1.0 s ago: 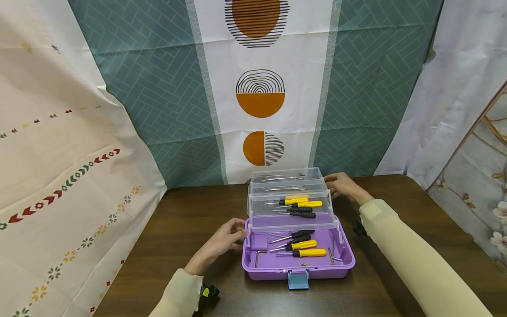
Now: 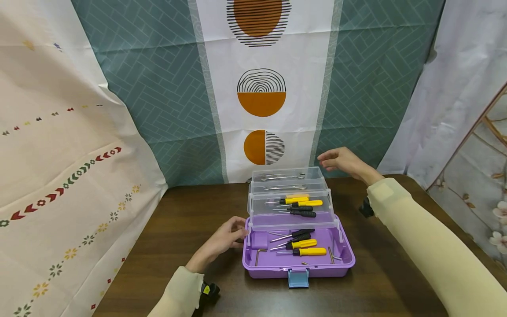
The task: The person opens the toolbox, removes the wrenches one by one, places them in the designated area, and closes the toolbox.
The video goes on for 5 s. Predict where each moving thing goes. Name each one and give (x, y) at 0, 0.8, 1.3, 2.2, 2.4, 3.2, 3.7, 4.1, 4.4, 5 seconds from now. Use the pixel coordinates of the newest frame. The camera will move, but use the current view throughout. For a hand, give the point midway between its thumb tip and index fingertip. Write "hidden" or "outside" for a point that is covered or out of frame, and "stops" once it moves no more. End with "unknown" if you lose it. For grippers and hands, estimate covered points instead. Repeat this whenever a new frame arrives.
right hand: (318, 161) (301, 160) (287, 165) (276, 173) (276, 174) (275, 177) stops

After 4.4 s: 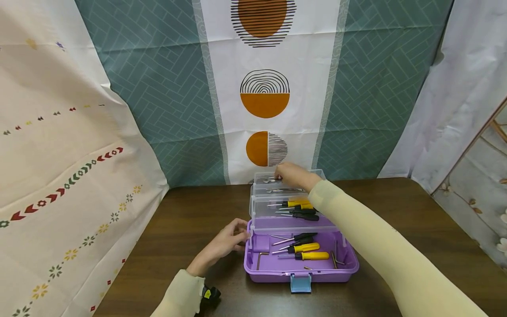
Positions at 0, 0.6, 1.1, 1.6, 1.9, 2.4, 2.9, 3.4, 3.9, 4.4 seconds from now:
larger silver open-end wrench: (287, 179) (287, 179) (286, 178) (286, 177) (286, 177) (287, 172) (292, 163) (307, 160) (329, 158) (344, 161)
right hand: (277, 180) (277, 180) (277, 180) (281, 177) (282, 177) (282, 173) (288, 163) (303, 159) (323, 158) (341, 161)

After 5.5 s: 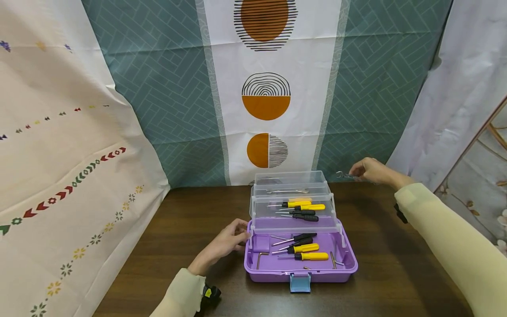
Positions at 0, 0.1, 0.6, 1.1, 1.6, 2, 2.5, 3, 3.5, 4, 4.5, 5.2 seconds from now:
larger silver open-end wrench: (356, 178) (357, 180) (361, 186) (359, 191) (358, 197) (359, 201) (359, 202) stops
right hand: (354, 179) (355, 180) (358, 186) (357, 192) (357, 196) (357, 198) (357, 200) (358, 203) (358, 203) (357, 203) (356, 199) (353, 191)

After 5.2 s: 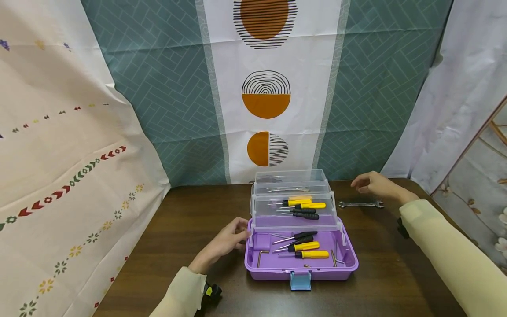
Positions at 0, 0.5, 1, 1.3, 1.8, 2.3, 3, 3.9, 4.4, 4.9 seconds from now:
right hand: (353, 189) (353, 180) (348, 174) (345, 170) (335, 169) (323, 171) (312, 175) (300, 179) (296, 181) (291, 185)

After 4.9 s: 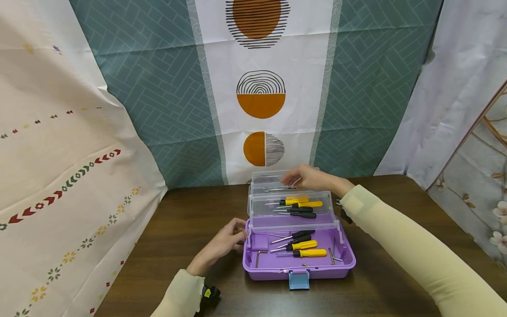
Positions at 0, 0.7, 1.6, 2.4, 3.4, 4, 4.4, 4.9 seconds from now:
smaller silver open-end wrench: (286, 188) (286, 188) (286, 190) (285, 191) (286, 188) (288, 184) (290, 180) (297, 175)

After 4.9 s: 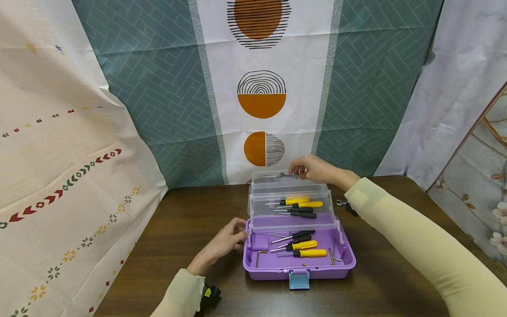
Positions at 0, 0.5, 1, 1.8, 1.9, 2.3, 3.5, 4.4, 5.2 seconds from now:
smaller silver open-end wrench: (297, 175) (305, 173) (318, 172) (340, 175) (343, 177) (350, 185) (357, 206) (360, 211) (360, 212)
right hand: (292, 176) (301, 174) (315, 172) (338, 174) (340, 176) (349, 184) (358, 204) (358, 211) (358, 210)

